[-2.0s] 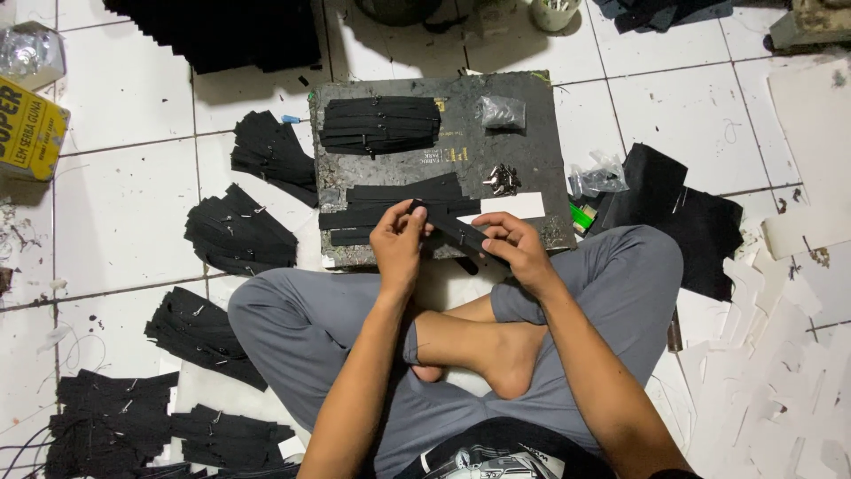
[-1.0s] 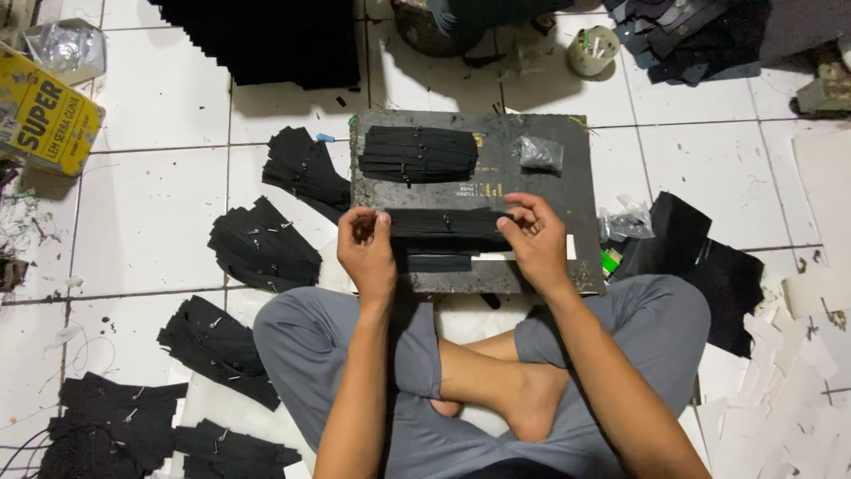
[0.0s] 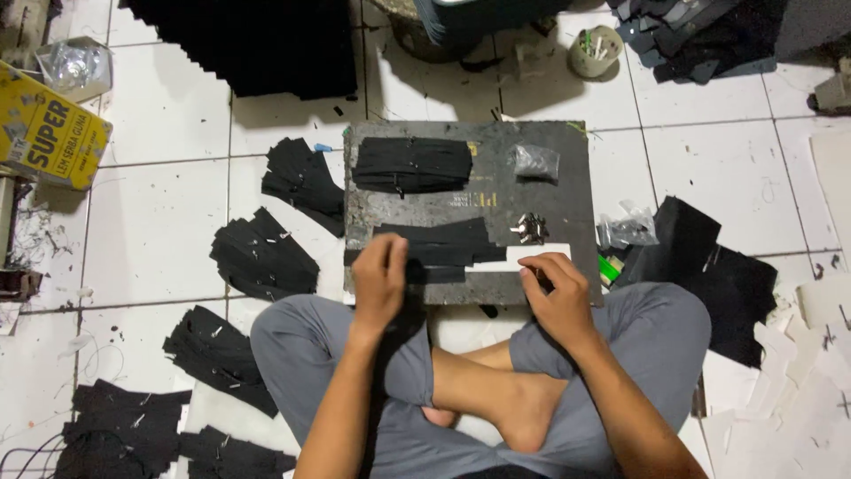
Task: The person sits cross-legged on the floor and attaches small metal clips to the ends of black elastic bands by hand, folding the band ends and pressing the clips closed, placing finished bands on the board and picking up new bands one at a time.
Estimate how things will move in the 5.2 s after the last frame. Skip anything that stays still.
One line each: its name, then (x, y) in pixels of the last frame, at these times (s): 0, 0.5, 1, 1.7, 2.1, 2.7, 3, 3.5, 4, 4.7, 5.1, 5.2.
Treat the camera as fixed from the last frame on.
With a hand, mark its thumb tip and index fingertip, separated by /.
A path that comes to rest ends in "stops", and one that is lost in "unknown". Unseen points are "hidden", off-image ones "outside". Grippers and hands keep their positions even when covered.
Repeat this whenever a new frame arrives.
black elastic band: (412, 274) (416, 272) (492, 284) (525, 260) (482, 274) (495, 289) (496, 295) (501, 307) (501, 294) (500, 282) stops
left hand: (402, 240)/(406, 243) (468, 258)/(469, 248) (488, 280)/(494, 276) (496, 282)/(501, 269) (464, 253)/(466, 250) (492, 278)/(490, 273) (491, 277)/(493, 280) (488, 278)/(492, 281) (487, 271)/(492, 272) (503, 272)/(503, 274) stops
right hand: (524, 270)/(519, 263) (524, 267)/(520, 265) (533, 261)/(511, 258) (519, 267)/(516, 257) (475, 289)/(484, 251) (503, 274)/(504, 270) (499, 281)/(499, 272) (504, 283)/(499, 282) (509, 277)/(507, 277) (538, 218)/(539, 201) (539, 215)/(534, 209) (542, 214)/(535, 209)

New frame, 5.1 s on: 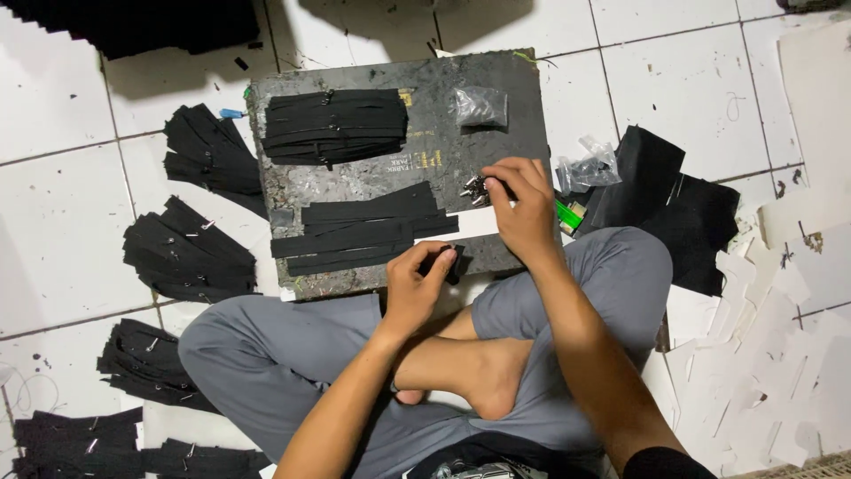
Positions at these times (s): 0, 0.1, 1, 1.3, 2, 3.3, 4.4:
small metal clip: (484, 182) (484, 181) (465, 252) (461, 245) (456, 247) (450, 241) (449, 247)
right hand: (488, 181)/(482, 175) (491, 180)/(483, 176) (473, 248)/(473, 230) (470, 246)/(468, 230) (467, 244)/(461, 236) (460, 244)/(455, 236) (454, 255)/(449, 240)

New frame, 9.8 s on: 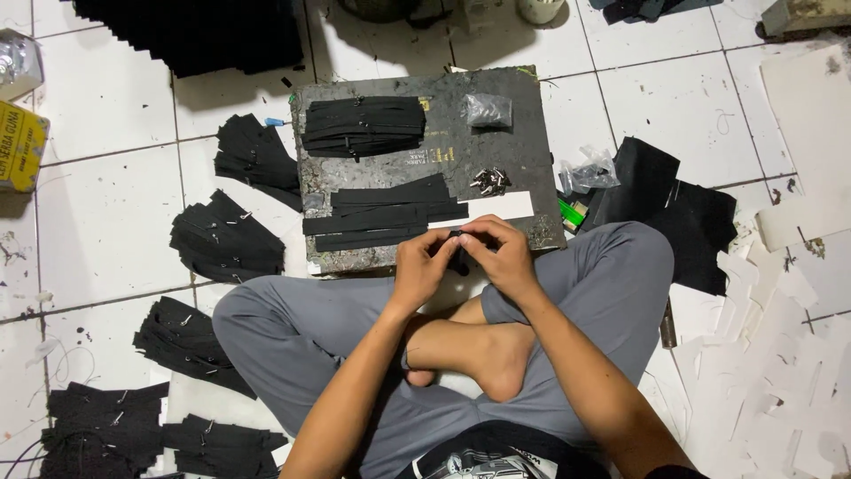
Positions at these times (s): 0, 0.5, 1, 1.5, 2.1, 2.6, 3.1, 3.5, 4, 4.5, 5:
left hand: (456, 241)/(458, 242) (458, 241)/(457, 243) (455, 240)/(455, 235) (456, 240)/(456, 239) (459, 243)/(458, 245) (457, 241)/(458, 240) (458, 242)/(460, 242) (461, 243)/(457, 246) (457, 243)/(456, 245) (452, 240)/(452, 242) (426, 225)/(427, 222)

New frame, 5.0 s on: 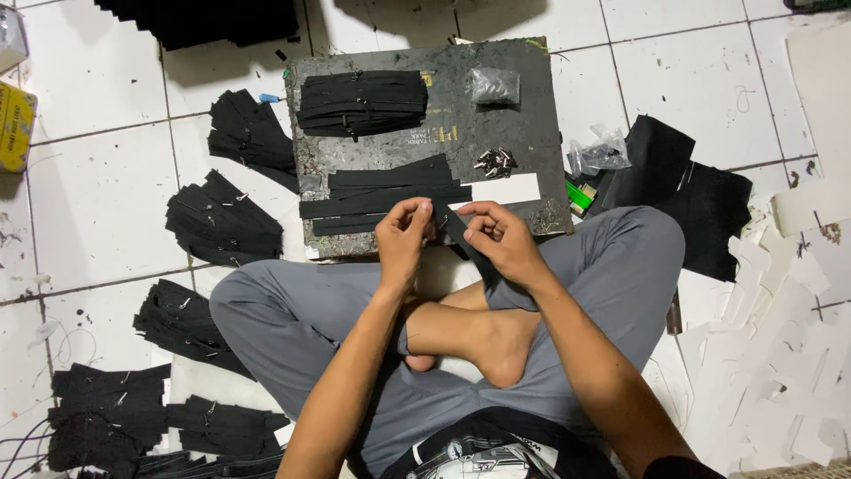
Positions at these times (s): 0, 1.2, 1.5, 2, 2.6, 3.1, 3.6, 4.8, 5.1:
black elastic band: (455, 230) (448, 223) (445, 227) (425, 210) (397, 151) hidden hidden hidden hidden
black elastic band: hidden hidden hidden hidden hidden hidden (378, 207) (472, 225) (459, 223)
small metal clip: hidden hidden (443, 224) (417, 207) (386, 152) hidden hidden hidden hidden
left hand: (429, 207)/(430, 204) (436, 211)/(437, 213) (413, 207)/(417, 213) (374, 197)/(379, 203) (343, 163)/(339, 165) (310, 156)/(304, 147) (404, 193)/(404, 186) (454, 215)/(460, 213) (447, 211)/(447, 207)
right hand: (468, 235)/(462, 211) (461, 229)/(456, 227) (469, 230)/(459, 221) (484, 218)/(482, 201) (464, 137)/(465, 120) (468, 174)/(464, 158) (484, 207)/(476, 202) (472, 219)/(468, 232) (461, 228)/(463, 242)

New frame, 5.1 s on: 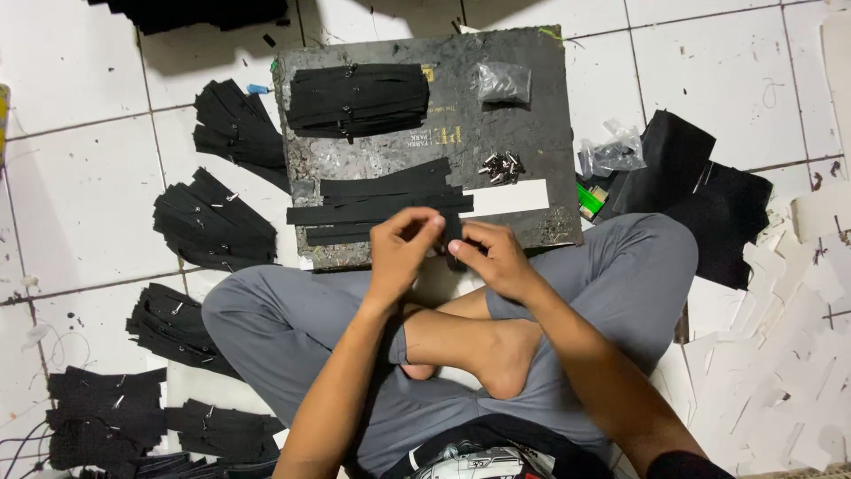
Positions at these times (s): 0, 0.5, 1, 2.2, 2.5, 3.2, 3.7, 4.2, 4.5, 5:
black elastic band: (452, 238) (456, 202) (484, 247) (457, 245) (455, 243) (454, 241) (451, 246) (450, 253) (451, 258) (455, 265)
small metal clip: hidden hidden hidden hidden hidden hidden (490, 215) (471, 225) (484, 229) (487, 238)
left hand: (440, 225)/(440, 220) (396, 216)/(396, 215) (452, 246)/(456, 242) (457, 234)/(457, 231) (451, 231)/(451, 228) (452, 230)/(452, 226) (446, 231)/(448, 228) (447, 237)/(450, 235) (444, 235)/(447, 235) (450, 243)/(453, 243)
right hand: (454, 244)/(456, 257) (510, 198)/(509, 197) (497, 220)/(499, 216) (467, 225)/(466, 219) (497, 189)/(501, 177) (490, 183)/(491, 182) (503, 211)/(497, 204) (488, 223)/(475, 214) (497, 227)/(490, 220) (494, 250)/(489, 226)

